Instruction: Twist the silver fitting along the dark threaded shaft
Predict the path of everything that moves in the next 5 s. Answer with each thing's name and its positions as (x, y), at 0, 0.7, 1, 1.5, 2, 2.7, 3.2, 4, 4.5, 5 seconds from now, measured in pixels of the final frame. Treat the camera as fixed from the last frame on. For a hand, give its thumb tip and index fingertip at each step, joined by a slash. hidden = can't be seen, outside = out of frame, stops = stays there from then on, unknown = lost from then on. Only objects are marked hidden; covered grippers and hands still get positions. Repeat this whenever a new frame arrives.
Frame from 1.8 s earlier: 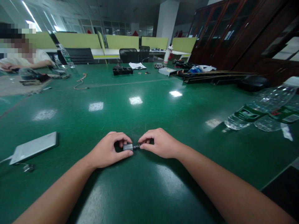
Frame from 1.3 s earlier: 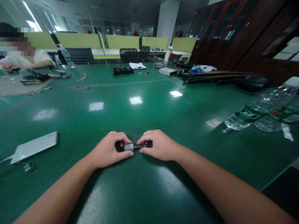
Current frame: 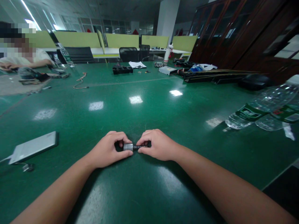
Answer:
black coil spring: (139, 147) (139, 147) (139, 148) (144, 146) (146, 147) (152, 144) (139, 148) stops
right hand: (139, 151)/(136, 148) (141, 150)/(138, 148) (142, 150)/(138, 148) (143, 151)/(141, 148) (145, 151)/(142, 148) (151, 148)/(147, 146) (141, 150)/(138, 148) (141, 152)/(136, 146) (140, 151)/(137, 149) (142, 151)/(138, 149)

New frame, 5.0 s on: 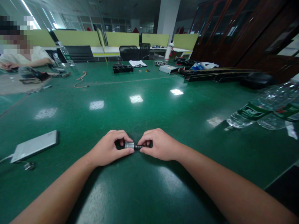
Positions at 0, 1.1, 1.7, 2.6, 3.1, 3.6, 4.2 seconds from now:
black coil spring: (140, 147) (143, 147) (152, 145) (140, 146) stops
right hand: (142, 150)/(138, 147) (146, 150)/(142, 148) (154, 148)/(149, 147) (144, 149)/(140, 147) (142, 149)/(137, 146) stops

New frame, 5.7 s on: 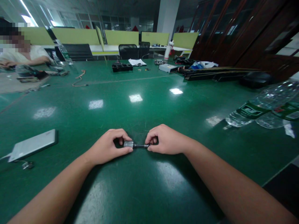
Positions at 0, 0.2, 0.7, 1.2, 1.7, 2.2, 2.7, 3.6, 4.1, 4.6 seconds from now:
black coil spring: (150, 144) (154, 144) (151, 144) (146, 145) (139, 145) (140, 148) (140, 147) (144, 147) (151, 145) (151, 144)
right hand: (150, 149)/(146, 147) (156, 148)/(152, 147) (153, 149)/(149, 147) (146, 149)/(143, 147) (141, 148)/(138, 146) (139, 150)/(136, 149) (142, 150)/(139, 149) (144, 151)/(142, 149) (151, 149)/(148, 147) (151, 148)/(147, 145)

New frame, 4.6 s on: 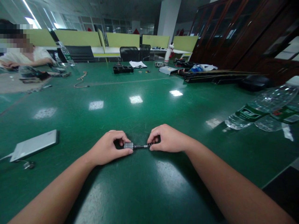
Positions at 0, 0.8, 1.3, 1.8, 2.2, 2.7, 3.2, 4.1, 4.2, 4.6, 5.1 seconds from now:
silver fitting with dark shaft: (131, 146) (132, 146) (133, 145) (131, 140) (127, 144) (131, 141) (132, 139) (133, 138) (133, 137) (131, 135) (132, 135)
black coil spring: (151, 145) (141, 145) (141, 145) (140, 139) (135, 143) (139, 140) (140, 138) (141, 138) (141, 137) (153, 128) (142, 135)
left hand: (133, 151)/(130, 147) (134, 153)/(128, 147) (136, 151)/(130, 146) (134, 147)/(129, 142) (129, 150)/(125, 145) (133, 146)/(128, 143) (135, 143)/(130, 140) (135, 142)/(132, 138) (134, 141)/(133, 137) (133, 139)/(133, 135) (134, 139)/(134, 134)
right hand: (151, 149)/(148, 146) (146, 145)/(141, 144) (141, 149)/(138, 146) (143, 148)/(136, 139) (137, 153)/(132, 133) (142, 149)/(134, 136) (140, 142)/(135, 139) (144, 141)/(139, 138) (144, 140)/(139, 137) (151, 131)/(147, 131) (146, 136)/(141, 131)

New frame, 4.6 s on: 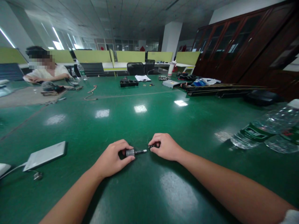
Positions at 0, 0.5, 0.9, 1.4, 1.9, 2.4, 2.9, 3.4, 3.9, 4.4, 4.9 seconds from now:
black coil spring: (154, 145) (143, 152) (141, 153) (142, 154) (144, 154) (143, 154) (146, 152) (151, 146) (144, 149) (142, 151) (144, 154)
right hand: (152, 149)/(148, 148) (147, 154)/(142, 148) (143, 158)/(139, 154) (142, 159)/(138, 154) (143, 159)/(140, 155) (144, 158)/(141, 155) (145, 156)/(143, 153) (149, 149)/(146, 148) (146, 152)/(143, 149) (143, 155)/(140, 150) (143, 158)/(140, 155)

